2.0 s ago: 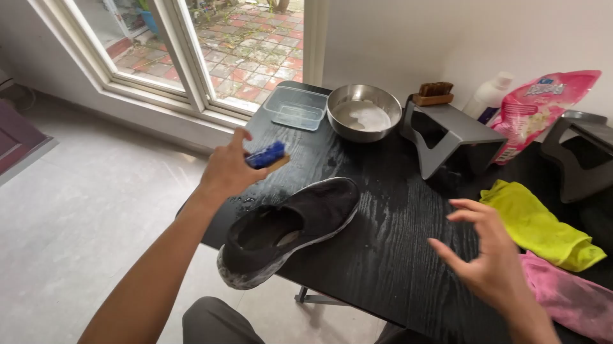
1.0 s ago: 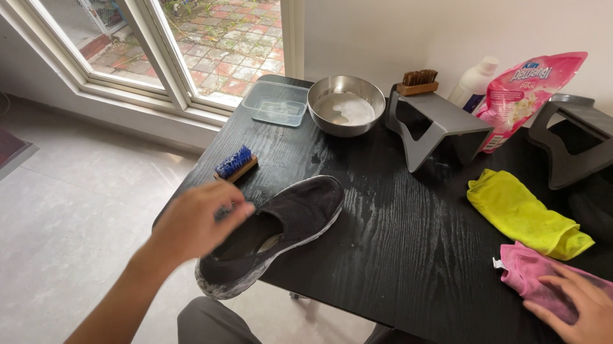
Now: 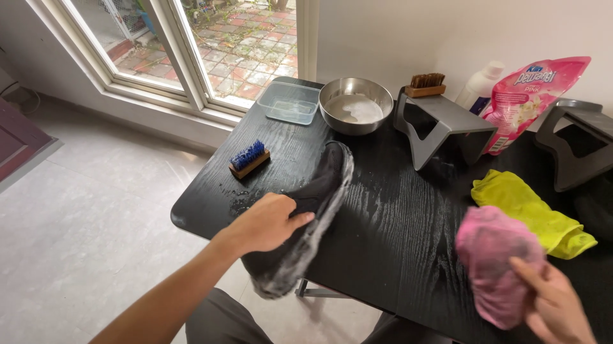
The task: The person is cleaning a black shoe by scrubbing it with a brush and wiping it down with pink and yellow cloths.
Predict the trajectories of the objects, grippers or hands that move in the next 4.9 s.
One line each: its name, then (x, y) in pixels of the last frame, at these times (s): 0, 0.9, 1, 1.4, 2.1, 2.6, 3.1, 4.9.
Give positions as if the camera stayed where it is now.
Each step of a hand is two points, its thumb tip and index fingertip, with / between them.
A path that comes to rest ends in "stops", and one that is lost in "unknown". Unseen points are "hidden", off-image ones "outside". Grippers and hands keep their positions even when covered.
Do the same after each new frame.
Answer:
black slip-on shoe: (305, 218) (330, 242) (330, 245) (327, 251) (300, 204) (318, 233) (286, 176) (278, 231)
pink cloth: (498, 263) (384, 180) (384, 183) (370, 225) (440, 249) (343, 160) (294, 285) (358, 313)
left hand: (312, 214)/(276, 221) (337, 235)/(314, 249) (339, 235)/(315, 249) (344, 233)/(307, 233) (303, 202)/(265, 220) (321, 210)/(297, 237) (286, 180)/(256, 214) (262, 219)/(270, 227)
right hand: (514, 264)/(510, 249) (387, 192)/(392, 199) (386, 201)/(389, 203) (382, 252)/(368, 246) (467, 214)/(471, 247) (369, 180)/(352, 149) outside/(302, 293) (382, 319)/(340, 302)

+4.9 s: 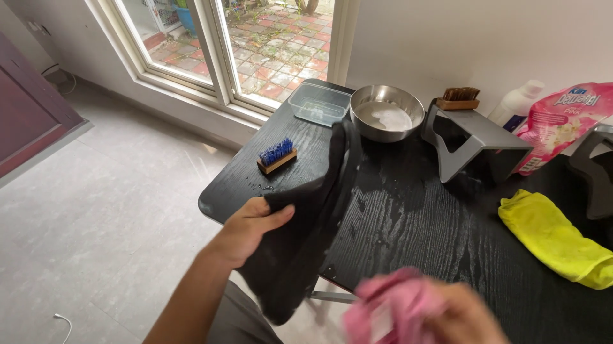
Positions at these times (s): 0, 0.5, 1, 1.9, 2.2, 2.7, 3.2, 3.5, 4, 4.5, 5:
black slip-on shoe: (306, 225) (316, 275) (324, 239) (310, 226) (327, 224) (288, 183) (259, 160) (268, 169) (275, 173) (318, 178) (266, 157)
pink cloth: (393, 308) (413, 182) (389, 211) (399, 202) (388, 168) (355, 256) (410, 208) (408, 215) (405, 226) (333, 113) (316, 204)
left hand: (294, 210)/(300, 220) (292, 264)/(297, 274) (288, 218)/(299, 221) (275, 197)/(288, 201) (298, 208)/(295, 216) (257, 181)/(266, 165) (256, 184)/(254, 164) (262, 182)/(266, 207) (266, 177)/(281, 185) (318, 203)/(318, 238) (266, 176)/(280, 173)
right hand: (412, 318)/(366, 299) (437, 185)/(425, 181) (392, 210)/(383, 231) (420, 194)/(409, 193) (400, 175)/(389, 170) (378, 234)/(368, 242) (433, 219)/(423, 205) (431, 221)/(423, 205) (423, 228)/(411, 221) (362, 137)/(343, 100) (349, 229)/(317, 212)

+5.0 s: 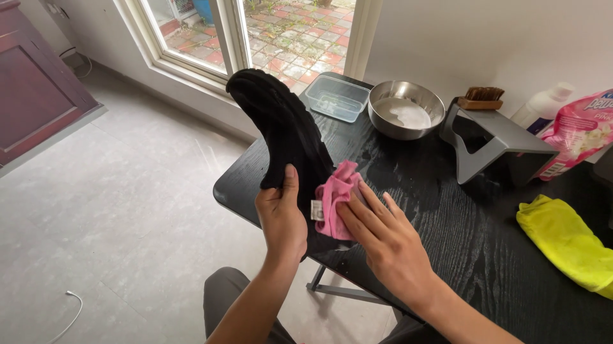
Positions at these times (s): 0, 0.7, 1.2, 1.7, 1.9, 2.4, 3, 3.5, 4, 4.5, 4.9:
black slip-on shoe: (289, 148) (303, 173) (371, 228) (365, 222) (332, 181) (303, 159) (294, 154) (303, 160) (326, 137) (352, 237) (352, 241)
pink cloth: (337, 199) (361, 244) (427, 170) (404, 161) (382, 178) (346, 267) (397, 226) (355, 267) (470, 239) (549, 251) (521, 256)
left hand: (289, 168)/(302, 165) (262, 149)/(271, 149) (337, 183)/(348, 189) (329, 196)/(336, 202) (302, 169)/(306, 175) (288, 179)/(298, 174) (287, 181)/(288, 165) (289, 177)/(299, 172) (323, 181)/(298, 209) (354, 246)/(327, 248) (360, 278)/(332, 256)
right hand: (369, 225)/(339, 206) (399, 256)/(371, 235) (433, 154)/(423, 156) (409, 154)/(404, 159) (390, 181)/(386, 188) (370, 226)/(361, 224) (434, 216)/(416, 205) (385, 236)/(369, 230) (511, 236)/(491, 217) (598, 254)/(593, 233) (558, 254)/(556, 237)

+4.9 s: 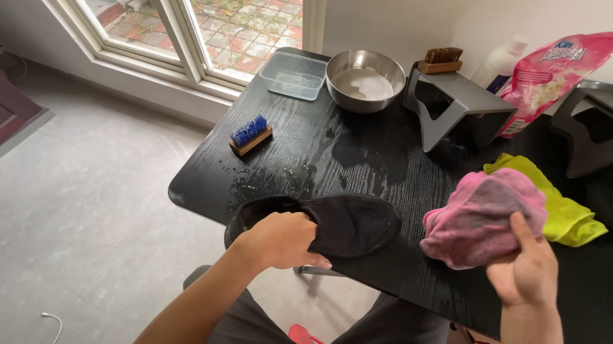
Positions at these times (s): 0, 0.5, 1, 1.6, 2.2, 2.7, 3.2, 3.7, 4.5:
pink cloth: (484, 220) (461, 230) (452, 230) (456, 222) (480, 207) (425, 189) (419, 189) (418, 199) (444, 182)
left hand: (329, 264)/(299, 245) (320, 258)/(300, 247) (320, 235)/(308, 234) (464, 231)/(439, 226) (424, 150)/(434, 159) (446, 127)/(449, 133) (345, 118)/(356, 122) (407, 128)/(394, 125) (372, 159)/(393, 166)
right hand: (517, 215)/(515, 197) (488, 206)/(486, 189) (456, 286)/(462, 260) (479, 210)/(478, 204) (569, 204)/(573, 202) (454, 255)/(453, 247) (561, 217)/(551, 206) (498, 190)/(505, 184) (501, 153)/(503, 129)

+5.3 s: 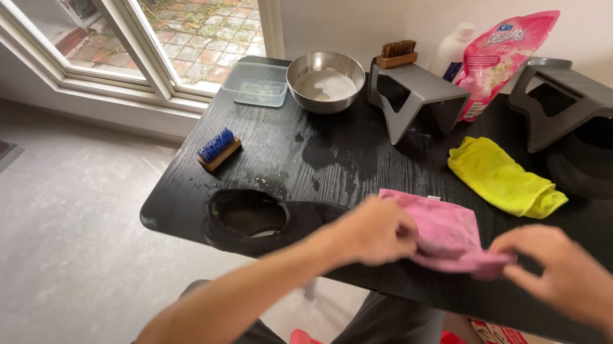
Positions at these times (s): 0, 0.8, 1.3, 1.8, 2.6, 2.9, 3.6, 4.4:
black slip-on shoe: (287, 226) (292, 233) (287, 228) (290, 234) (281, 241) (287, 215) (280, 247) (262, 174)
pink cloth: (439, 232) (435, 253) (433, 251) (439, 206) (329, 197) (329, 260) (385, 151) (329, 248)
left hand: (407, 245)/(407, 246) (288, 262)/(262, 233) (309, 206)/(264, 202) (308, 214)/(263, 220) (305, 200)/(272, 220) (309, 204)/(269, 220) (290, 225)/(256, 250) (259, 170)/(261, 192)
right hand: (501, 270)/(492, 261) (414, 310)/(411, 267) (443, 244)/(448, 284) (460, 189)/(451, 195) (328, 253)/(318, 225) (339, 317)/(294, 279) (380, 175)/(368, 182) (329, 283)/(301, 273)

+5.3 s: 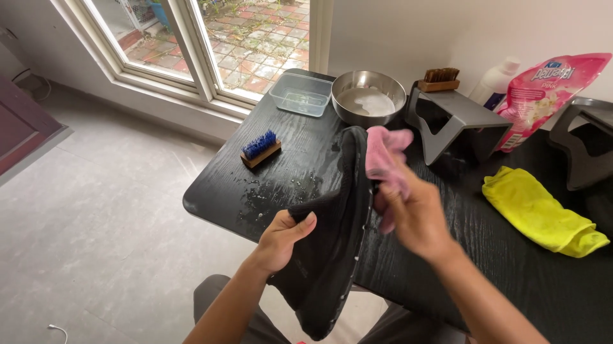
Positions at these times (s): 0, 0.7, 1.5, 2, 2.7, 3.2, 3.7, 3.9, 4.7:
black slip-on shoe: (330, 234) (319, 219) (325, 233) (312, 218) (302, 235) (320, 249) (289, 220) (285, 214) (312, 246)
pink cloth: (387, 164) (357, 221) (370, 236) (371, 244) (393, 249) (349, 174) (329, 243) (332, 271) (341, 164)
left hand: (306, 221)/(317, 231) (298, 204)/(301, 208) (302, 216)/(296, 223) (287, 202)/(288, 215) (265, 210)/(282, 208) (292, 226)/(292, 234) (258, 200)/(259, 224) (249, 196)/(258, 210) (285, 220)/(287, 229)
right hand: (394, 174)/(378, 190) (357, 249)/(344, 221) (374, 261)/(360, 238) (382, 276)/(372, 300) (421, 231)/(413, 285) (355, 196)/(340, 169) (335, 306)/(315, 268) (330, 335)/(310, 319) (351, 171)/(342, 190)

